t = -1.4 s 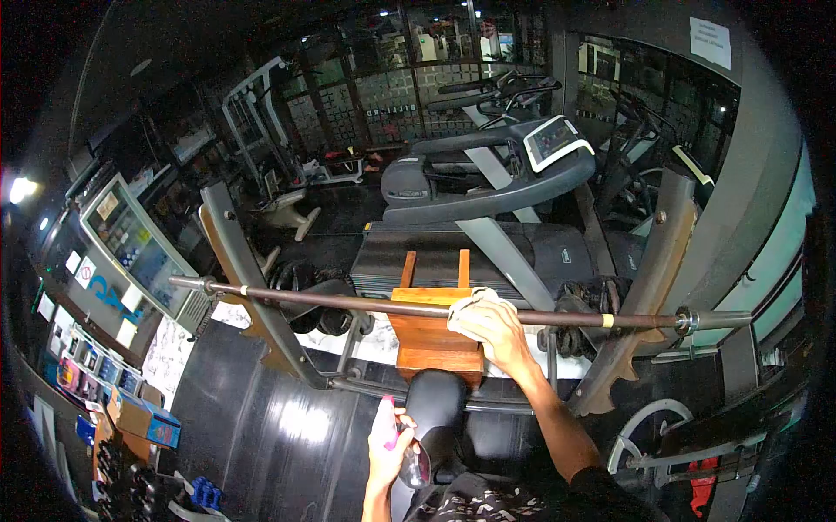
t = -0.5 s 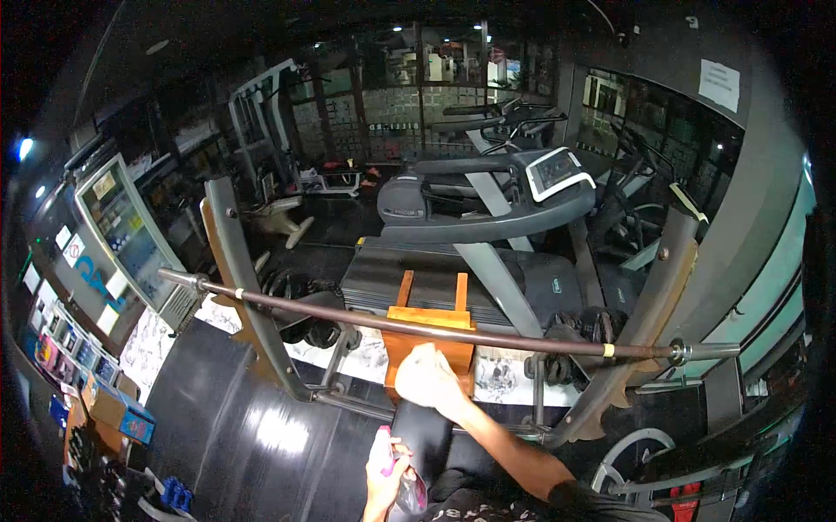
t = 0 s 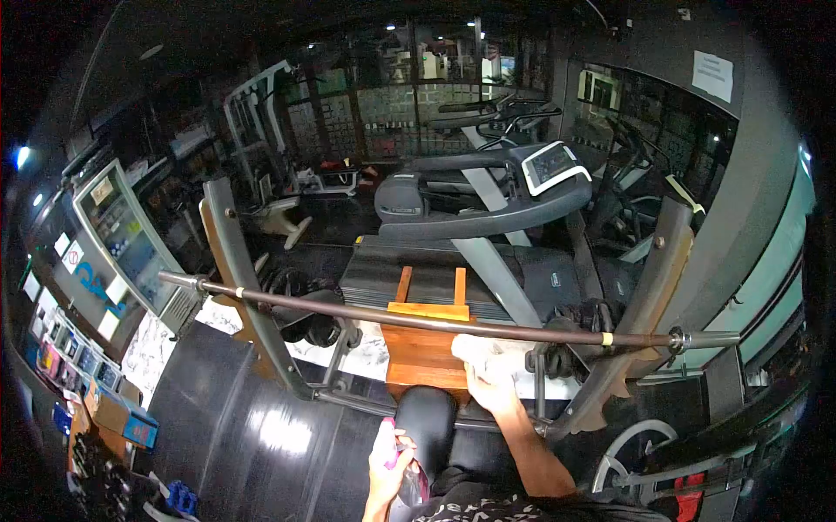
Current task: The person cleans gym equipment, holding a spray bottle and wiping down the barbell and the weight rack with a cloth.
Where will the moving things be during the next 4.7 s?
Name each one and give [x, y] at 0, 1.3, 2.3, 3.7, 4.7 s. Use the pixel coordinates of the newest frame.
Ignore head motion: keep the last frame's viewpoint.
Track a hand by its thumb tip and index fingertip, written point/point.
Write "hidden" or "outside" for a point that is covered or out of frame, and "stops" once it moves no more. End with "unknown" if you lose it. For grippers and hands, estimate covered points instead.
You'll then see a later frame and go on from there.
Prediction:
spray bottle with pink nozzle: [404, 472] outside [505, 416] [468, 392] [455, 405]
white cleaning cloth: [478, 352] [535, 452] [515, 323] [519, 318] [490, 371]
left hand: [412, 447]/[398, 428] outside/[448, 520] [513, 396]/[496, 380] [474, 374]/[456, 342] [460, 386]/[445, 349]
right hand: [485, 349]/[472, 343] [561, 437]/[546, 428] [523, 333]/[518, 318] [527, 325]/[523, 310] [492, 374]/[490, 361]

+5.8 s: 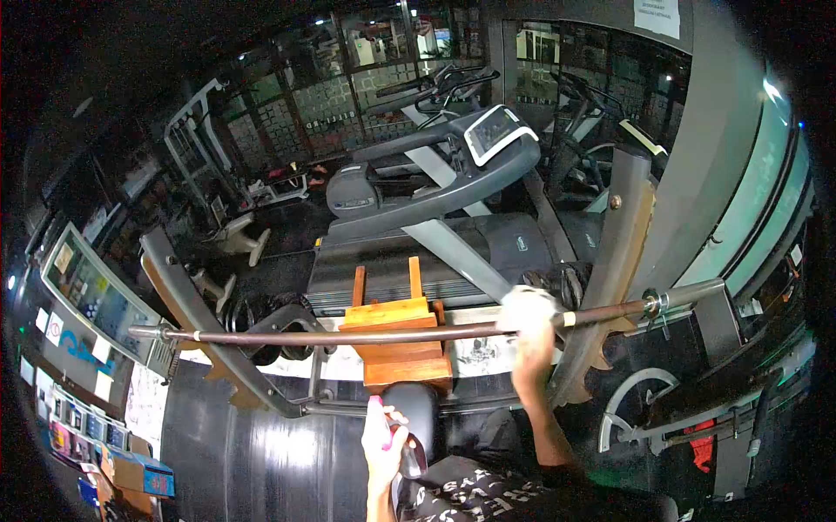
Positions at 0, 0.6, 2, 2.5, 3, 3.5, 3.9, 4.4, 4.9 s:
spray bottle with pink nozzle: [404, 446] [404, 457] [436, 442] [406, 462] [386, 470] [391, 474] [413, 457] [457, 438] [465, 435]
white cleaning cloth: [525, 311] [407, 381] [454, 332] [464, 321] [320, 384] [316, 341] [513, 326] [483, 320] [591, 308]
left hand: [404, 423]/[385, 397] [403, 437]/[377, 406] [442, 419]/[429, 392] [406, 439]/[393, 419] [385, 448]/[368, 429] [393, 451]/[378, 432] [420, 437]/[409, 416] [467, 421]/[453, 380] [476, 416]/[468, 375]
right hand: [523, 330]/[529, 310] [420, 374]/[415, 362] [445, 355]/[442, 337] [462, 324]/[454, 319] [326, 364]/[320, 347] [325, 351]/[309, 340] [535, 332]/[514, 323] [487, 347]/[482, 333] [582, 325]/[580, 311]

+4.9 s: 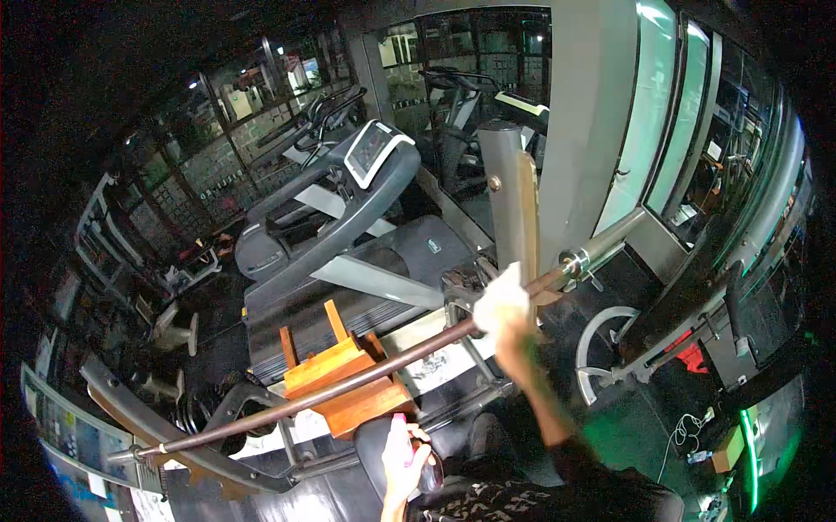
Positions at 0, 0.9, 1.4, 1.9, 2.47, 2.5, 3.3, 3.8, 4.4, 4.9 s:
spray bottle with pink nozzle: [423, 465] [421, 467] [428, 461] [447, 447] [476, 384] [477, 380] [504, 284] [503, 263] [477, 302] [454, 322]
white cleaning cloth: [500, 300] [503, 302] [473, 325] [491, 326] [550, 331] [552, 328] [579, 297] [574, 236] [467, 127] [494, 152]
left hand: [426, 444]/[400, 410] [429, 452]/[404, 418] [435, 444]/[412, 410] [447, 437]/[430, 395] [482, 373]/[468, 335] [485, 367]/[471, 329] [519, 278]/[513, 272] [515, 260]/[508, 246] [501, 302]/[492, 288] [479, 322]/[472, 307]
right hand: [497, 320]/[490, 308] [507, 306]/[516, 284] [487, 337]/[488, 317] [499, 326]/[506, 306] [564, 321]/[542, 314] [567, 320]/[545, 313] [600, 287]/[576, 283] [586, 233]/[571, 227] [472, 125]/[466, 114] [488, 166]/[484, 150]

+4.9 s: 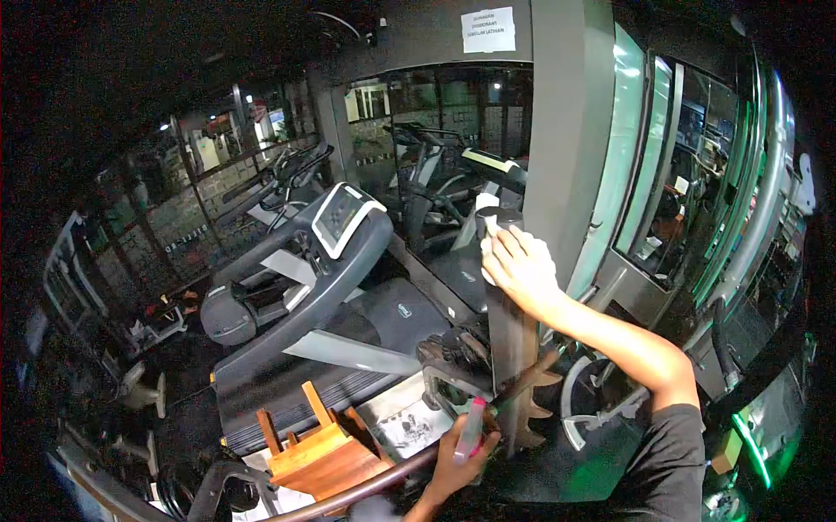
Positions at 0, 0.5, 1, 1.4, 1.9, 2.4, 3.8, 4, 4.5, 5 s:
spray bottle with pink nozzle: [470, 433] [461, 412] [454, 413] [460, 406] [467, 405] [463, 402] [453, 440] [444, 442] [449, 435] [457, 439]
white cleaning cloth: [503, 251] [504, 230] [526, 285] [524, 363] [489, 213] [460, 220] [476, 238] [501, 270] [505, 221] [484, 228]
left hand: [496, 431]/[487, 417] [491, 408]/[480, 395] [482, 409]/[471, 396] [485, 408]/[474, 390] [484, 409]/[473, 386] [485, 407]/[477, 389] [481, 435]/[472, 422] [473, 438]/[466, 424] [474, 435]/[466, 415] [481, 439]/[472, 418]
right hand: [496, 265]/[492, 248] [512, 244]/[500, 220] [519, 311]/[517, 294] [529, 361]/[520, 358] [509, 224]/[500, 200] [461, 226]/[464, 221] [481, 261]/[484, 244] [512, 292]/[512, 279] [515, 197]/[494, 191] [486, 244]/[483, 201]

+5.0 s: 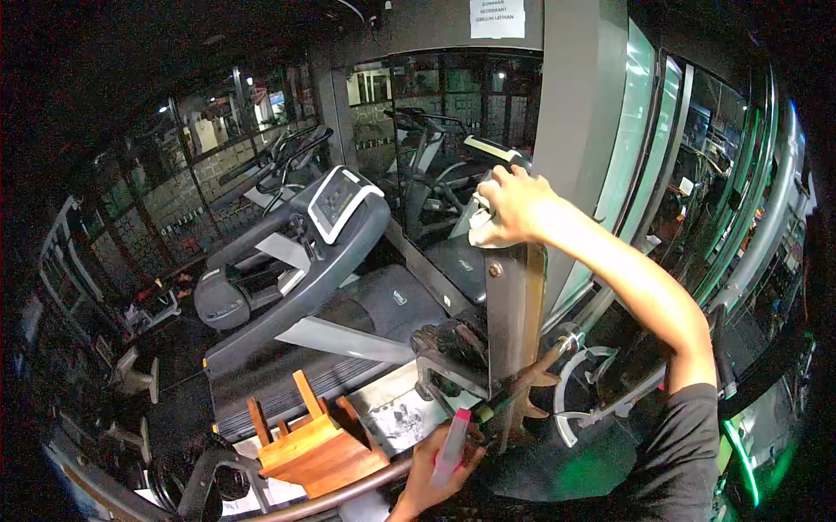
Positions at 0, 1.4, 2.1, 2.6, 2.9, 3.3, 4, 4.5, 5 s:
spray bottle with pink nozzle: [452, 446] [421, 481] [435, 440] [447, 413] [460, 396] [454, 396] [461, 400] [451, 391] [458, 394]
white cleaning cloth: [489, 219] [481, 281] [452, 212] [518, 289] [458, 210] [530, 291] [548, 309] [560, 272] [523, 241]
left hand: [478, 448]/[469, 426] [451, 479]/[441, 463] [468, 443]/[459, 425] [468, 417]/[460, 399] [482, 400]/[469, 382] [479, 398]/[467, 377] [477, 401]/[451, 365] [472, 391]/[441, 354] [478, 396]/[452, 358]
right hand: [490, 237]/[489, 191] [468, 290]/[479, 284] [455, 214]/[449, 204] [531, 301]/[518, 287] [469, 219]/[452, 203] [519, 301]/[512, 277] [533, 327]/[527, 307] [534, 285]/[530, 258] [504, 262]/[497, 236]

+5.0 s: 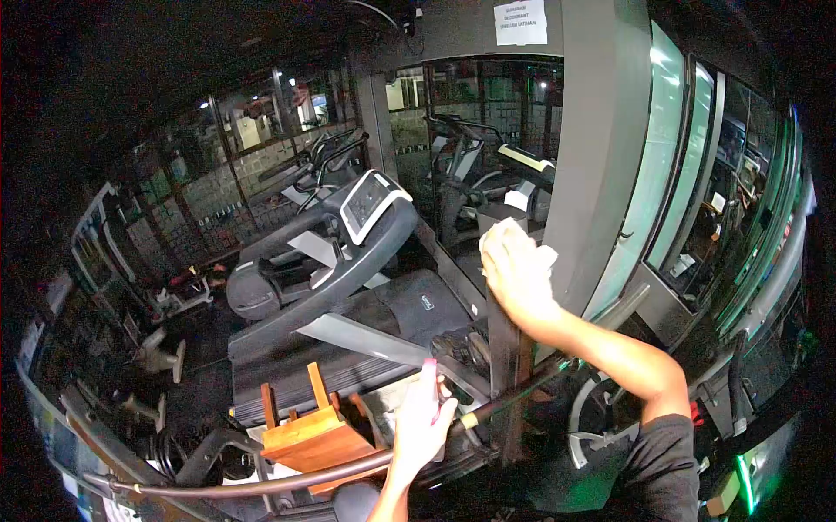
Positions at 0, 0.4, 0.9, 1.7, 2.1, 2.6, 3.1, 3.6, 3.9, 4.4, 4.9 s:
spray bottle with pink nozzle: [431, 394] [433, 400] [431, 400] [421, 399] [431, 412] [427, 413] [432, 409] [442, 412] stops
white cleaning cloth: [515, 248] [530, 344] [477, 288] [496, 294] [501, 343] [484, 283] [470, 361] [475, 375] [474, 297] [451, 342] [486, 214]
left hand: [453, 400]/[428, 358] [458, 406]/[433, 364] [457, 405]/[435, 366] [447, 406]/[438, 388] [456, 417]/[443, 397] [453, 413]/[442, 395] [456, 412]/[444, 396] [464, 413]/[451, 397] [462, 411]/[448, 392] [464, 411]/[449, 397] [463, 417]/[449, 389]
right hand: [495, 268]/[488, 242] [505, 352]/[502, 338] [474, 294]/[477, 272] [494, 318]/[487, 306] [488, 361]/[490, 357] [474, 317]/[479, 313] [469, 362]/[469, 358] [477, 380]/[477, 374] [477, 309]/[483, 300] [452, 343]/[451, 335] [475, 233]/[481, 226]

